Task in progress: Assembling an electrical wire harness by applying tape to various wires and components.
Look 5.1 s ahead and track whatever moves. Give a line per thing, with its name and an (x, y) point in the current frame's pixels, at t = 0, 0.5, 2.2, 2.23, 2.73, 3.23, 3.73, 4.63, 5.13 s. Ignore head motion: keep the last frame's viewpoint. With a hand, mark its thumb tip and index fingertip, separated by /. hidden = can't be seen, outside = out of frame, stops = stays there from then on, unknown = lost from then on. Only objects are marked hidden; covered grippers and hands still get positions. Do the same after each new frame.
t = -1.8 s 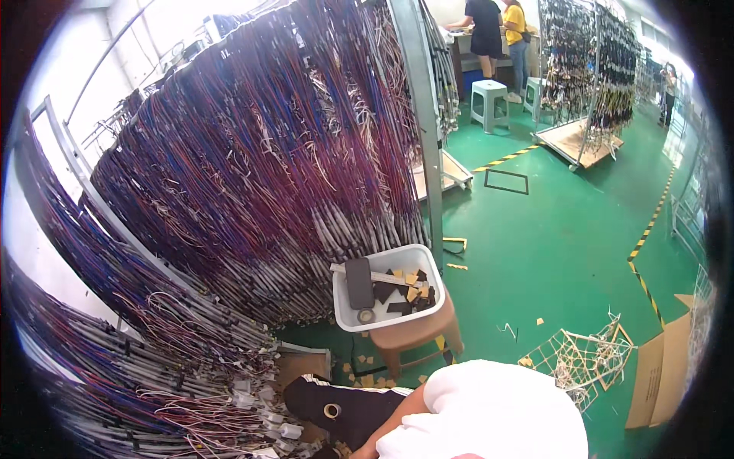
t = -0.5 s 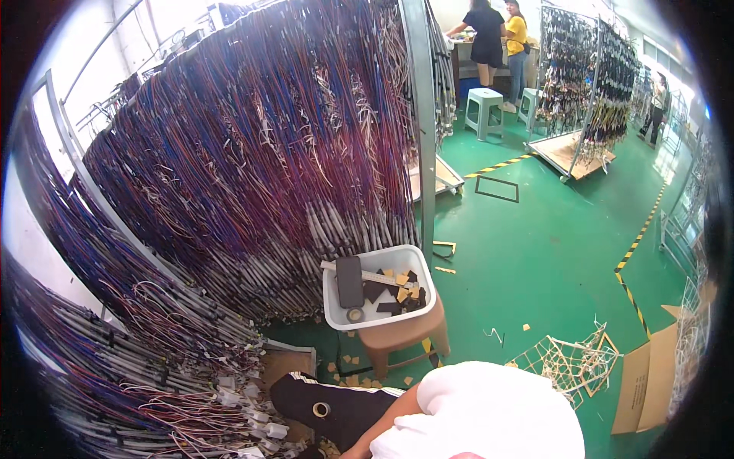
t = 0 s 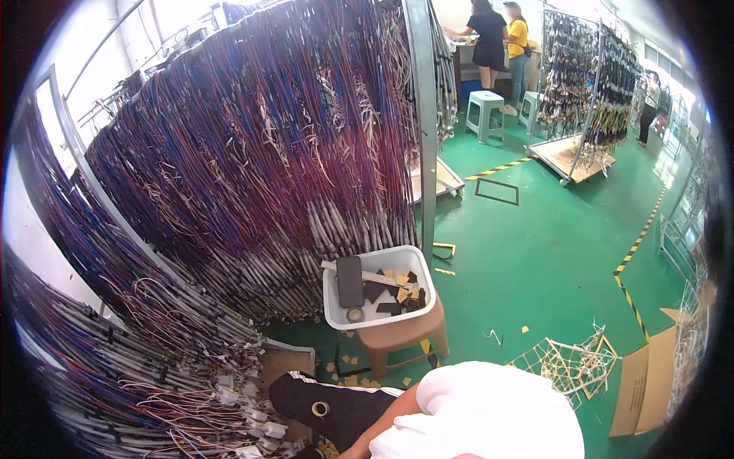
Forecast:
right hand: outside outside outside outside outside outside outside/(341, 457) (122, 262)/(128, 225) (127, 241)/(127, 238)

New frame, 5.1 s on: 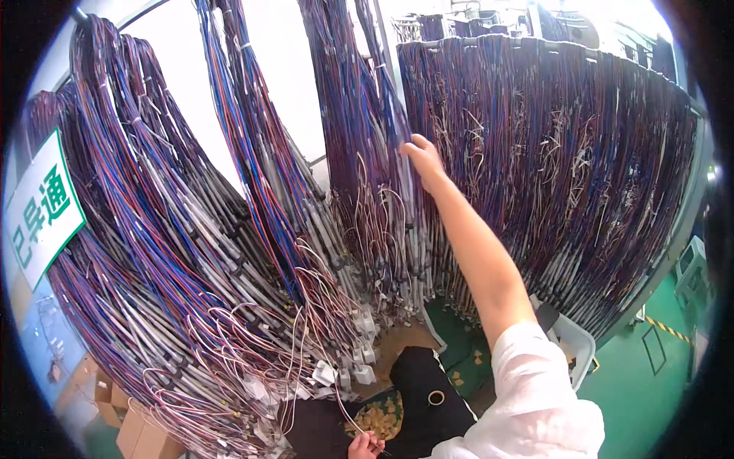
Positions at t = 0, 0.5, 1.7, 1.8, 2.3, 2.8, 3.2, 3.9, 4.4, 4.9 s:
bundle of purple wire harnesses with grey sleeves: (405, 147) (479, 125) (448, 127) (465, 119) (421, 166) hidden hidden hidden hidden hidden
left hand: (366, 431)/(375, 432) (366, 430)/(374, 432) (364, 432)/(372, 432) (364, 432)/(372, 432) (366, 436)/(374, 440) (373, 444)/(381, 451) (365, 444)/(374, 451) (365, 447)/(375, 449) outside outside
right hand: (409, 146)/(409, 144) (470, 116)/(469, 113) (430, 123)/(430, 127) (447, 112)/(447, 120) (387, 392)/(385, 387) (367, 433)/(366, 437) (365, 434)/(361, 432) (374, 439)/(373, 441) (361, 434)/(363, 439) (368, 429)/(364, 429)

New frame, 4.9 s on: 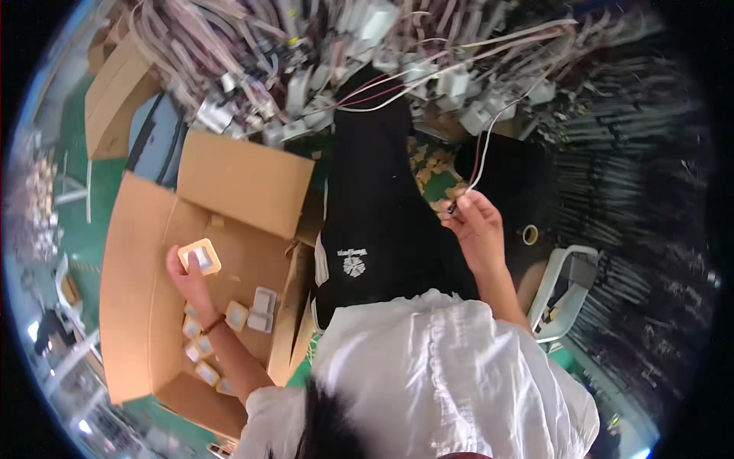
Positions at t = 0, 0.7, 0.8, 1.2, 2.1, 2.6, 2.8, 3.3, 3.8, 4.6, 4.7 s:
red and white wire lead with black plug: (478, 173) (528, 216) (529, 218) (529, 221) (520, 221) (522, 209) (518, 209) (513, 203) (512, 198) (485, 210) (484, 211)
white plastic cover with yellow rim: (200, 258) (514, 238) (521, 238) (522, 247) (528, 296) (532, 294) (530, 294) (530, 295) (543, 275) (564, 233) (562, 232)
left hand: (195, 257)/(185, 247) (476, 243)/(496, 205) (482, 243)/(498, 202) (485, 251)/(490, 196) (468, 248)/(477, 205) (480, 218)/(477, 213) (478, 219)/(479, 218) (486, 219)/(490, 214) (482, 221)/(485, 214) (480, 226)/(477, 218) (477, 230)/(475, 224)
right hand: (465, 200)/(456, 195) (509, 232)/(508, 226) (503, 238)/(504, 231) (497, 244)/(498, 237) (495, 254)/(494, 245) (498, 229)/(491, 223) (496, 229)/(490, 223) (492, 223)/(487, 215) (478, 230)/(484, 206) (489, 224)/(479, 213) (490, 226)/(479, 215)

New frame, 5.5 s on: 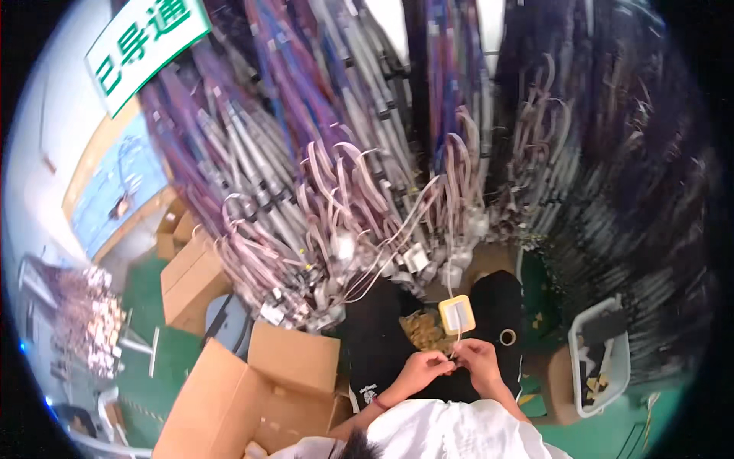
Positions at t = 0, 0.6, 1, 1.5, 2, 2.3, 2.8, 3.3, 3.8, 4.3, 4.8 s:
red and white wire lead with black plug: (459, 333) (456, 324) (454, 318) (460, 348) (453, 337) (458, 335) (456, 336) (424, 345) (425, 347) (421, 346) (454, 326)
white plastic cover with yellow rim: (456, 314) (452, 305) (463, 309) (478, 308) (460, 311) (465, 311) (467, 311) (447, 308) (449, 307) (459, 315) (462, 317)
left hand: (450, 364)/(447, 366) (430, 340)/(440, 338) (443, 333)/(447, 317) (418, 333)/(464, 330) (401, 334)/(455, 330) (428, 338)/(455, 333) (434, 353)/(453, 335) (403, 361)/(424, 343) (403, 367)/(422, 346) (409, 346)/(403, 324) (428, 348)/(426, 346)
right hand: (457, 346)/(453, 348) (448, 335)/(442, 339) (449, 332)/(442, 337) (462, 344)/(459, 344) (447, 345)/(447, 346) (447, 345)/(449, 347) (444, 348)/(449, 347) (438, 340)/(430, 331) (439, 339)/(434, 333) (436, 351)/(440, 347) (440, 355)/(446, 352)

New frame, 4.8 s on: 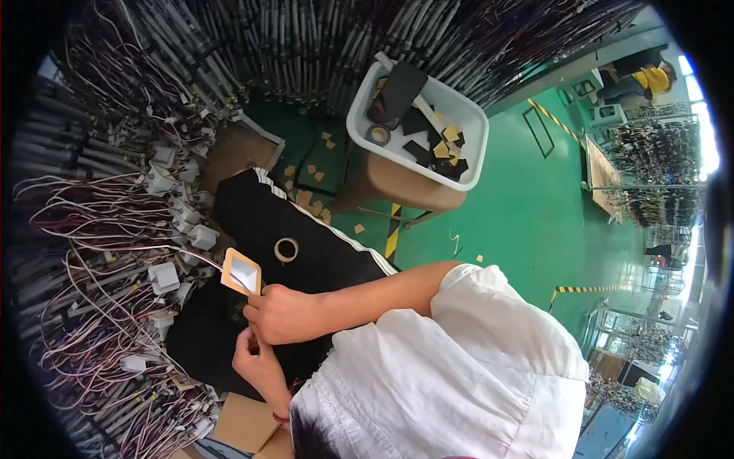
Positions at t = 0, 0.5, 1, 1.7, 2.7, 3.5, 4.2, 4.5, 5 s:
red and white wire lead with black plug: (245, 289) (240, 313) (236, 321) (225, 333) (253, 315) (231, 326) (242, 315) stops
white plastic cover with yellow rim: (241, 273) (223, 279) (217, 291) (197, 314) (223, 277) (200, 304) (212, 289) stops
black adhesive foam pad: hidden hidden hidden (248, 346) (256, 307) (256, 269) (245, 320) stops
left hand: (257, 330)/(256, 328) (244, 325)/(253, 319) (244, 332)/(252, 326) (233, 348)/(237, 336) (263, 335)/(261, 327) (238, 337)/(243, 328) (253, 335)/(263, 330) (257, 334)/(266, 331) (259, 334)/(269, 332)
right hand: (269, 329)/(269, 321) (447, 120)/(445, 104) (460, 132)/(461, 132) (265, 347)/(256, 340) (262, 316)/(265, 315) (270, 270)/(266, 271) (254, 311)/(255, 312) (252, 313)/(253, 315) (244, 308)/(239, 320)

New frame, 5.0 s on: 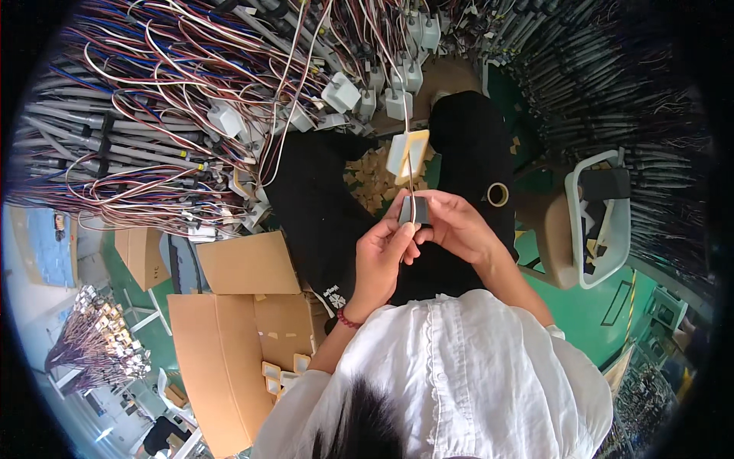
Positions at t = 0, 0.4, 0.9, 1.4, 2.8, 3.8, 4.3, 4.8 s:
red and white wire lead with black plug: (413, 201) (407, 189) (410, 204) (426, 146) (471, 187) (406, 219) (404, 224) (411, 221)
white plastic cover with yellow rim: (408, 155) (390, 161) (400, 167) (422, 192) (408, 245) (398, 203) (401, 207) (409, 202)
black adhesive foam pad: (414, 210) (414, 215) (422, 225) (428, 196) hidden (390, 190) (394, 194) (401, 195)
left hand: (408, 228)/(414, 234) (415, 231)/(419, 234) (363, 216)/(350, 196) (414, 193)/(411, 163) (416, 235)/(400, 170) (370, 187)/(389, 164) (375, 183)/(401, 174) (382, 181)/(409, 177)
right hand: (436, 198)/(405, 199) (423, 206)/(406, 206) (422, 211)/(412, 224) (422, 214)/(426, 209) (412, 226)/(413, 205) (414, 243)/(408, 237) (413, 253)/(409, 243) (415, 250)/(405, 236)

